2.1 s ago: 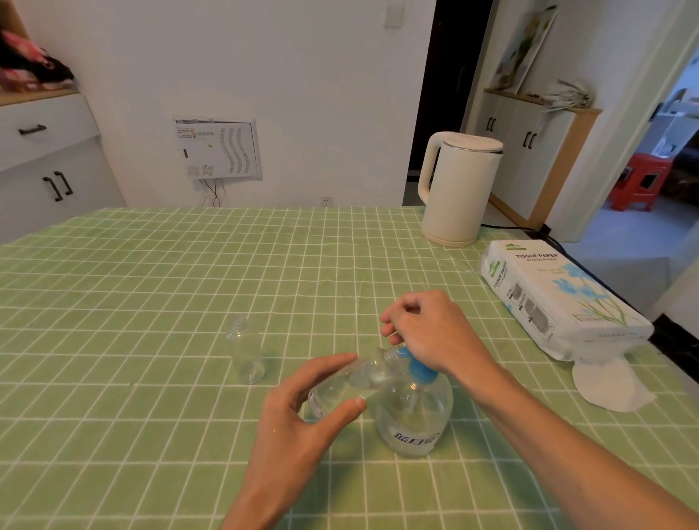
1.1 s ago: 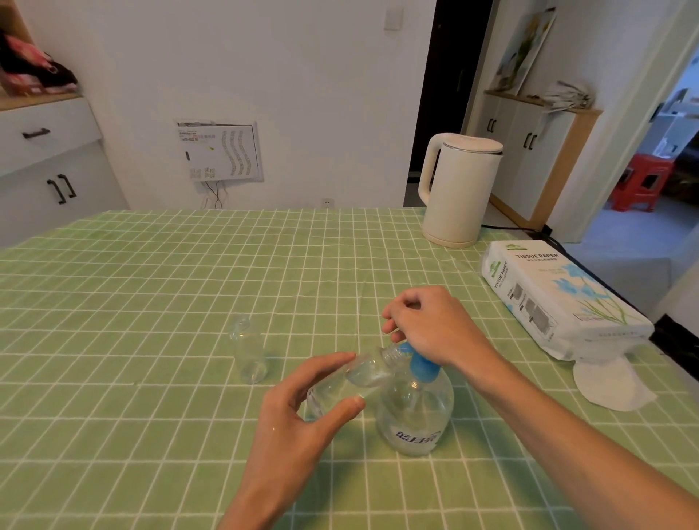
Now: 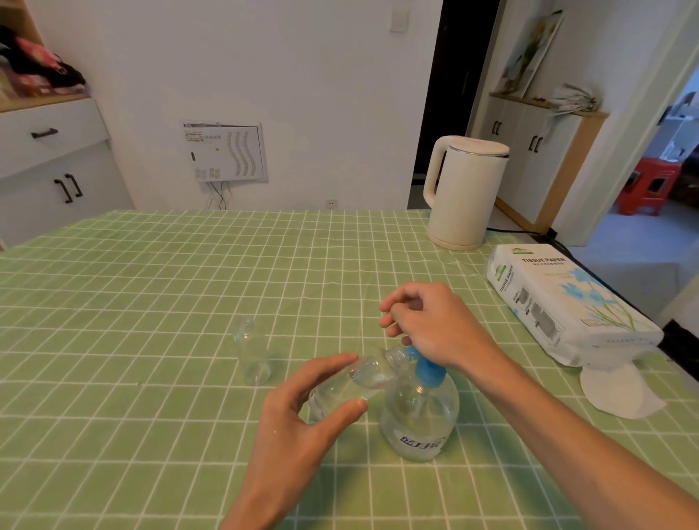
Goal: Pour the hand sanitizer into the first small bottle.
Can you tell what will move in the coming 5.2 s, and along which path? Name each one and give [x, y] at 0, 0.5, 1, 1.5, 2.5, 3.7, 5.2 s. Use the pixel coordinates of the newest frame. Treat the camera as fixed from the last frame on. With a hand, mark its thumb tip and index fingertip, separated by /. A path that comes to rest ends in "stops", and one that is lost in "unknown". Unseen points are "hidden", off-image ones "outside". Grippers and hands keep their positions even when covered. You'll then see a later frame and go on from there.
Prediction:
right hand: [395, 306]/[378, 312] [393, 310]/[382, 323] stops

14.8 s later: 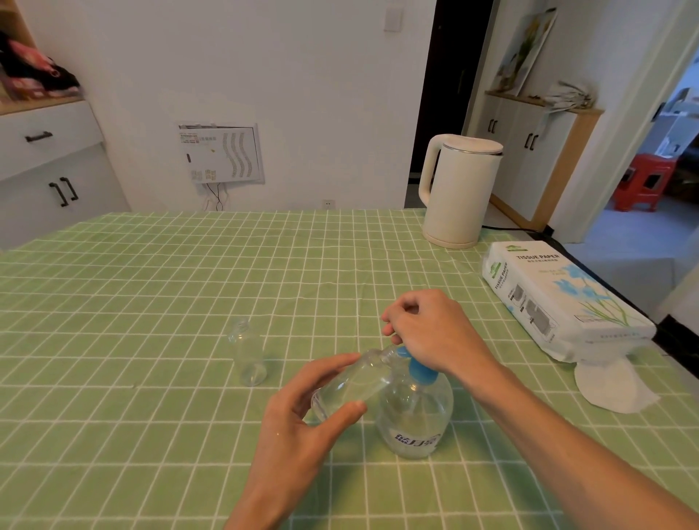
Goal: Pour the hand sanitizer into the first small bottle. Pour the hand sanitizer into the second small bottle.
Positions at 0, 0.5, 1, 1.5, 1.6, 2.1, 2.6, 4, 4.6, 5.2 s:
small clear plastic bottle: [354, 385] [355, 383] [355, 382] [326, 348] [327, 344] [320, 329] [321, 323] stops
small clear plastic bottle: [247, 352] [247, 352] [247, 352] [247, 352] [247, 352] [247, 352] [247, 352] [339, 377] [352, 376] [351, 378]
left hand: [366, 406]/[358, 357] [366, 405]/[362, 356] [365, 405]/[357, 355] [331, 364]/[324, 324] [332, 357]/[323, 320] [321, 340]/[317, 308] [312, 388]/[306, 341] [355, 400]/[351, 343] [369, 401]/[358, 355] [368, 401]/[357, 353]
right hand: [391, 309]/[387, 329] [390, 307]/[380, 327] [389, 294]/[378, 310] [395, 279]/[382, 294] [400, 285]/[386, 300] [402, 305]/[382, 319] [403, 306]/[383, 313] [387, 277]/[372, 306] [390, 294]/[368, 310] [390, 295]/[370, 315]

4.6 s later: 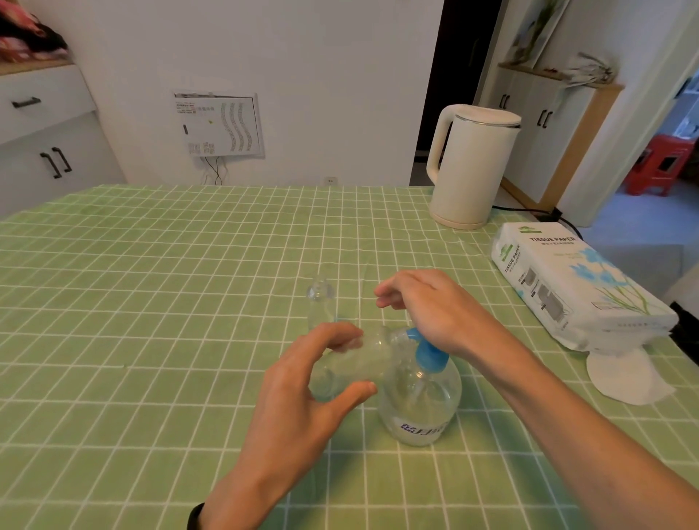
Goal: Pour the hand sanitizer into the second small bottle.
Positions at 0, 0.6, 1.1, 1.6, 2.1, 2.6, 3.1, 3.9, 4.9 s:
right hand: [396, 276]/[371, 292] [396, 277]/[373, 298] [406, 281]/[378, 302] [406, 273]/[381, 297] [401, 287]/[379, 312] [411, 290]/[381, 303] [409, 299]/[393, 314] [404, 296]/[386, 312] [401, 285]/[380, 296]

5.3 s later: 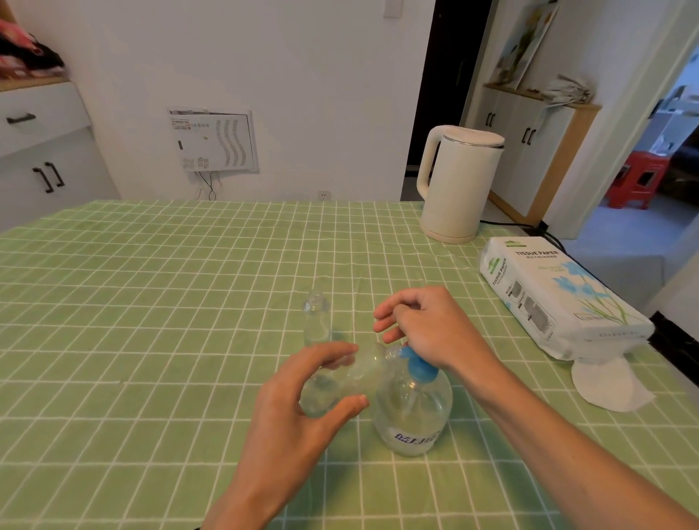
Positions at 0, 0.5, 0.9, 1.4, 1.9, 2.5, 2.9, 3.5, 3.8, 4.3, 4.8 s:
right hand: [404, 310]/[376, 320] [392, 295]/[372, 308] [399, 311]/[375, 321] [396, 298]/[375, 310] stops

